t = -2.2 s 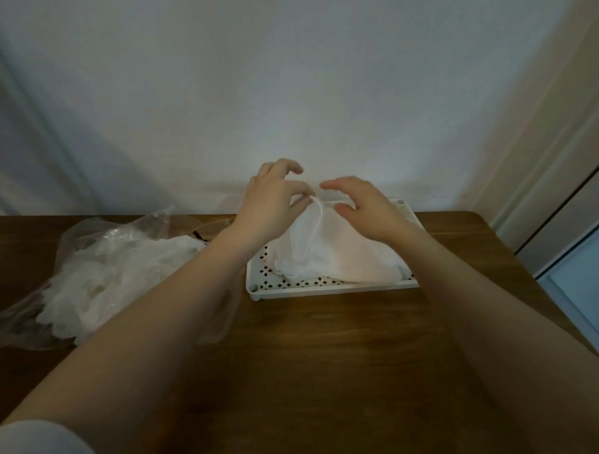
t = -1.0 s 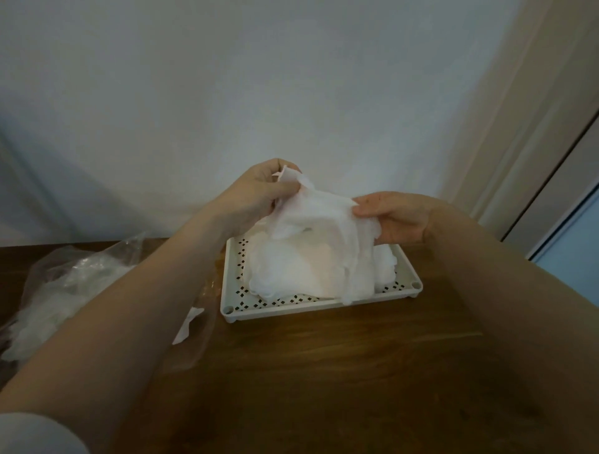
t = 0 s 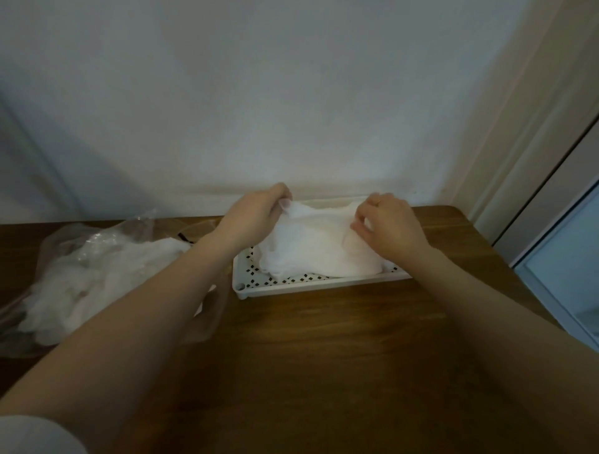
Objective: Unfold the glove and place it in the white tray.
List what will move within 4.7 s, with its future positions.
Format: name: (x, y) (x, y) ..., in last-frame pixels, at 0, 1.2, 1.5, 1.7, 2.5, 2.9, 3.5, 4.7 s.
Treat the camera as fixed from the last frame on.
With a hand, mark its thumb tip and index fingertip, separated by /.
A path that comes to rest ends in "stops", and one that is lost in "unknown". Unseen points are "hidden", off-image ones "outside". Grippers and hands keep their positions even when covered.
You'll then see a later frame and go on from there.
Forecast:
white disposable glove: (323, 234) (338, 234) (337, 236) (335, 235) (332, 229) (329, 232) (333, 233) (331, 185)
left hand: (280, 199)/(286, 200) (318, 226)/(302, 204) (314, 226)/(299, 201) (323, 232)/(298, 201) (325, 229)/(296, 197) (334, 244)/(294, 199) (311, 194)/(308, 184) (296, 184)/(300, 183)
right hand: (352, 216)/(357, 214) (344, 201)/(347, 201) (331, 222)/(328, 210) (332, 214)/(333, 212) (341, 223)/(343, 214) (325, 247)/(321, 217) (343, 195)/(333, 174) (362, 180)/(362, 177)

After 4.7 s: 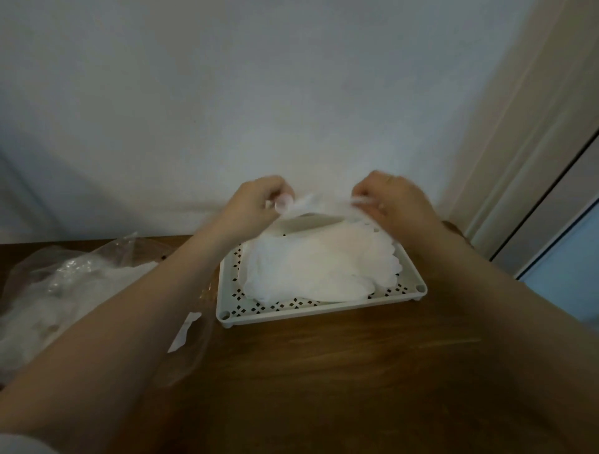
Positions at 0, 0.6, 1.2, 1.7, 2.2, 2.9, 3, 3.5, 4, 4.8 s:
white disposable glove: (323, 206) (301, 265) (324, 264) stops
white disposable glove: hidden hidden hidden (109, 330) (150, 334) (134, 347) (125, 354) (191, 334) (304, 306) (330, 216)
left hand: (287, 204)/(291, 204) (265, 271)/(265, 254) (184, 221)/(198, 216) (154, 257)/(175, 264) (145, 251)/(148, 266) (190, 247)/(202, 254) (174, 224)/(192, 234) (198, 219)/(237, 222) (283, 224)/(278, 235) (276, 208)/(282, 215)
right hand: (356, 200)/(355, 197) (323, 266)/(330, 275) (219, 273)/(216, 274) (175, 276)/(167, 288) (210, 259)/(196, 262) (209, 233)/(204, 248) (200, 260)/(197, 256) (242, 276)/(247, 247) (294, 256)/(287, 258) (362, 211)/(358, 203)

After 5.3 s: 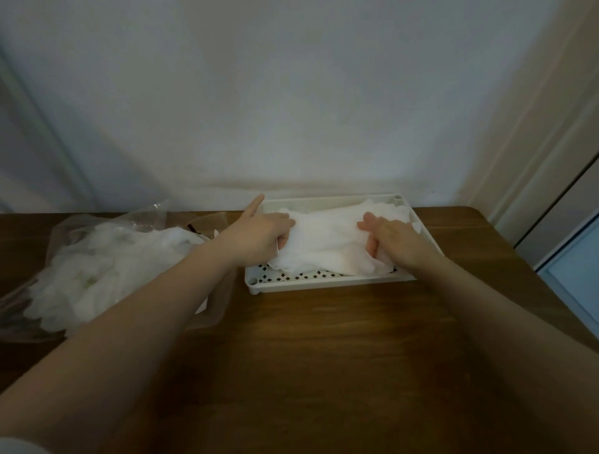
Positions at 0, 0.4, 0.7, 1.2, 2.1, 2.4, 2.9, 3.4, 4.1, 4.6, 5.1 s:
white disposable glove: (328, 239) (328, 242) (315, 246) (315, 246) (315, 246) (315, 246) hidden hidden hidden hidden hidden
white disposable glove: hidden hidden hidden (166, 282) (155, 237) (175, 301) (271, 279) (313, 283) (365, 245) (381, 217) (349, 226)
left hand: (273, 238)/(277, 247) (297, 255)/(269, 264) (272, 219)/(272, 213) (182, 209)/(195, 204) (156, 193)/(183, 217) (214, 237)/(218, 233) (237, 186)/(245, 201) (291, 167)/(290, 192) (328, 215)/(315, 192) (302, 209)/(309, 190) (283, 214)/(289, 200)
right hand: (364, 215)/(365, 255) (362, 266)/(366, 249) (330, 227)/(323, 221) (202, 270)/(207, 265) (253, 194)/(210, 237) (236, 194)/(212, 250) (327, 218)/(333, 245) (311, 216)/(315, 226) (342, 187)/(335, 202) (386, 197)/(388, 199) (307, 260)/(303, 216)

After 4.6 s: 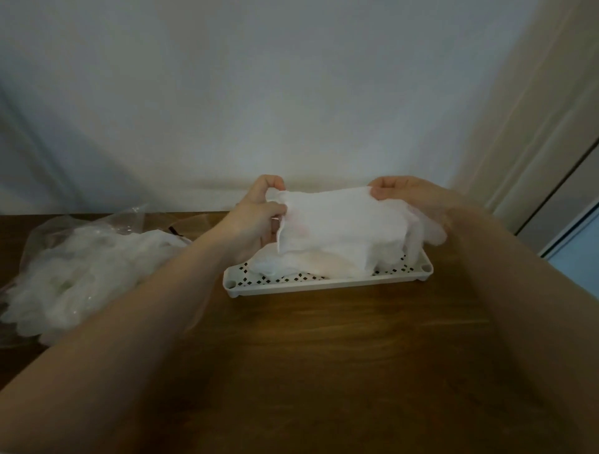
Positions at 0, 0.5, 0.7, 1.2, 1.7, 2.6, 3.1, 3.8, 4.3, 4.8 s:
white disposable glove: (348, 223) (322, 230) (313, 237) (307, 248) stops
white disposable glove: hidden hidden hidden hidden (171, 263) (191, 274) (193, 226) (257, 214) (269, 237) (281, 227)
left hand: (281, 211)/(287, 192) (264, 215)/(270, 201) (256, 224)/(271, 222) (270, 231)/(260, 231) (146, 208)/(167, 207) (180, 270)/(190, 260) (189, 256)/(187, 250) (249, 170)/(250, 208) (253, 170)/(260, 199) (279, 185)/(291, 188)
right hand: (365, 199)/(368, 201) (287, 262)/(285, 217) (316, 263)/(312, 216) (298, 240)/(312, 202) (170, 288)/(167, 262) (191, 200)/(186, 200) (219, 208)/(208, 201) (311, 142)/(329, 158) (296, 201)/(294, 213) (290, 191)/(274, 206)

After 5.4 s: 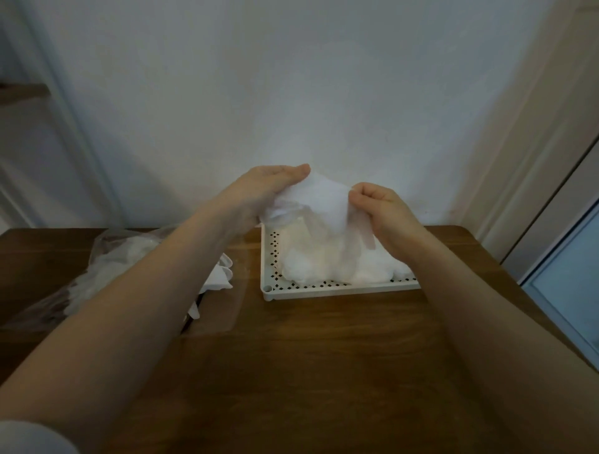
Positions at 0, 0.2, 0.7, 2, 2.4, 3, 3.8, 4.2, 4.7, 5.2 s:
white disposable glove: (328, 211) (343, 224) (360, 239) (331, 250) (349, 249) stops
white disposable glove: hidden hidden hidden hidden hidden (198, 272) (221, 258) (219, 253) (274, 237) (307, 248)
left hand: (308, 167)/(314, 176) (319, 189)/(321, 216) (330, 221)/(337, 226) (290, 238)/(286, 228) (256, 213)/(264, 210) (224, 257)/(225, 252) (215, 229)/(226, 242) (232, 220)/(244, 237) (251, 250)/(271, 246) (310, 201)/(315, 203)
right hand: (347, 195)/(347, 206) (352, 187)/(351, 197) (363, 214)/(361, 222) (337, 280)/(342, 229) (263, 250)/(265, 251) (219, 253)/(208, 257) (252, 224)/(246, 229) (273, 202)/(259, 205) (302, 196)/(296, 185) (346, 170)/(295, 207)

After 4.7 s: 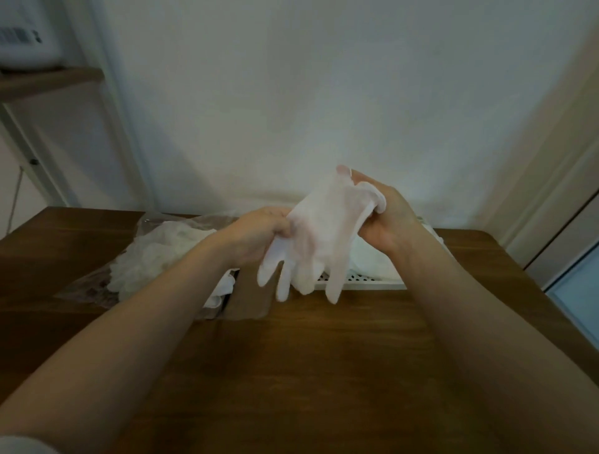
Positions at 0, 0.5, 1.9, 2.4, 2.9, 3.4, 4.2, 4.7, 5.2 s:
white disposable glove: (323, 227) (359, 239) (402, 201) (378, 239) (375, 242) (373, 242) (364, 246) stops
white disposable glove: hidden hidden hidden hidden hidden hidden hidden (243, 256) (289, 216)
left hand: (291, 239)/(312, 236) (352, 194)/(353, 198) (354, 201)/(354, 209) (336, 247)/(333, 260) (338, 259)/(336, 233) (340, 268)/(340, 245) (275, 215)/(280, 220) (238, 240)/(243, 225) (239, 258)/(239, 259)
right hand: (344, 189)/(340, 179) (388, 167)/(332, 201) (424, 203)/(410, 193) (384, 213)/(397, 254) (392, 252)/(381, 254) (361, 245)/(383, 269) (276, 250)/(267, 243) (240, 252)/(243, 259) (306, 179)/(294, 188)

